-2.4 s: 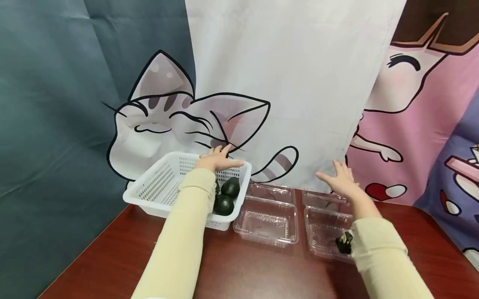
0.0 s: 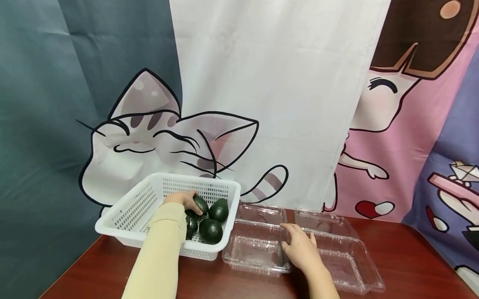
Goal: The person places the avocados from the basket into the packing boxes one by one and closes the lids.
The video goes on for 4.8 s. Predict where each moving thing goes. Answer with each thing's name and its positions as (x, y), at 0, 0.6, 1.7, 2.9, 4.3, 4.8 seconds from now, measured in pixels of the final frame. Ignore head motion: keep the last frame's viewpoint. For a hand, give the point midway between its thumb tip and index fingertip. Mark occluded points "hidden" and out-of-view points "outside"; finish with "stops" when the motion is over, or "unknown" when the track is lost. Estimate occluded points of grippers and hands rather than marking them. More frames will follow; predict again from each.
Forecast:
dark green avocado: (198, 205) (199, 206) (199, 203) (203, 186) (219, 185) (220, 184)
clear plastic clamshell box: (257, 242) (257, 242) (257, 242) (257, 242) (273, 239) (282, 241)
clear plastic clamshell box: (337, 252) (337, 252) (337, 252) (337, 252) (348, 254) (357, 255)
left hand: (198, 204) (199, 208) (197, 205) (202, 188) (218, 186) (220, 185)
right hand: (281, 235) (282, 236) (281, 237) (281, 234) (296, 233) (304, 235)

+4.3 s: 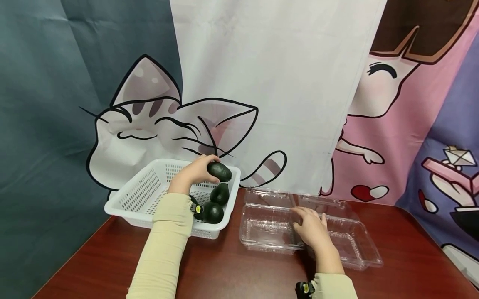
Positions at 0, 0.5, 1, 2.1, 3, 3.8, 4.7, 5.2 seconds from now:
dark green avocado: (219, 171) (221, 170) (225, 171) (229, 170) (235, 172) (237, 175) (250, 180) (254, 182)
clear plastic clamshell box: (340, 233) (349, 235) (349, 235) (358, 237) stops
left hand: (219, 172) (221, 172) (225, 172) (228, 171) (235, 171) (237, 176) (250, 181) (254, 183)

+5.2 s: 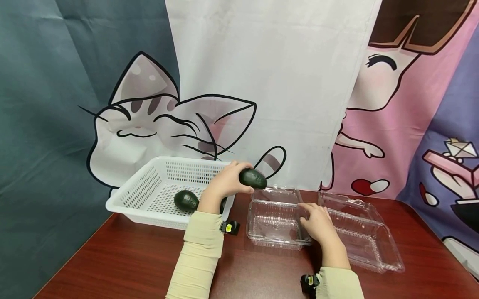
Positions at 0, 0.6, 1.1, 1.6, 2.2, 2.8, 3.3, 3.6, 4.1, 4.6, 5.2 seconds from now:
dark green avocado: (253, 179) (256, 182) (260, 185) (264, 190) (268, 194) (271, 202) (272, 208) (272, 213) (270, 220) (269, 223) (268, 224)
left hand: (253, 180) (258, 183) (261, 186) (264, 191) (269, 196) (272, 204) (272, 210) (271, 215) (269, 222) (268, 226) (267, 226)

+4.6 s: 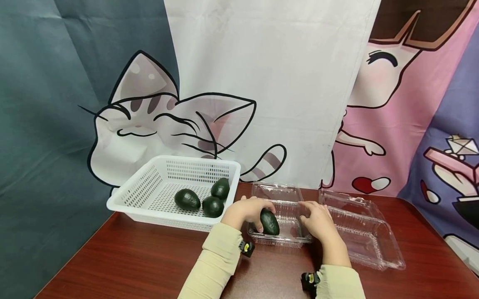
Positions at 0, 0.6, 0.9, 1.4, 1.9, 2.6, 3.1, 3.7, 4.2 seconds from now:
dark green avocado: (187, 199) (187, 199) (187, 199) (187, 199) (187, 199) (187, 199) (190, 200) (196, 186) (209, 173)
left hand: (268, 224) (268, 224) (269, 224) (269, 224) (245, 178) (193, 194) (191, 201) (196, 188) (208, 176)

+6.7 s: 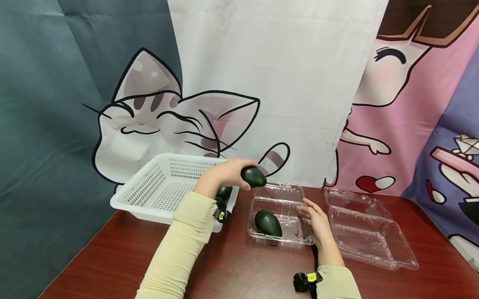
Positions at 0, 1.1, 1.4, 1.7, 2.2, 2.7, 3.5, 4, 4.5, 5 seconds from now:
dark green avocado: (254, 176) (268, 184) (273, 185) (279, 187) (291, 189) (294, 194) (295, 210) (294, 225) stops
left hand: (254, 179) (269, 187) (272, 188) (279, 189) (289, 191) (294, 198) (295, 213) (294, 225) stops

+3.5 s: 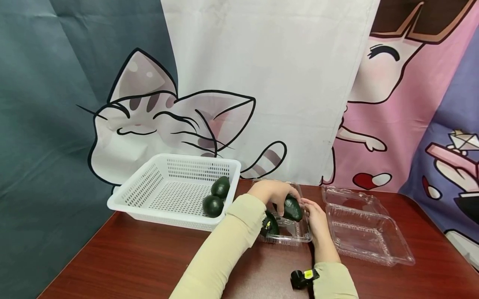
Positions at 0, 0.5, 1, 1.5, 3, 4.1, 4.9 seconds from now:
dark green avocado: (292, 208) (291, 223) (291, 223) (290, 224) stops
left hand: (291, 211) (291, 223) (291, 225) (291, 226) (272, 188) (259, 153) (275, 210)
right hand: (303, 202) (303, 203) (304, 203) (304, 203) (304, 201) (309, 196) (311, 209)

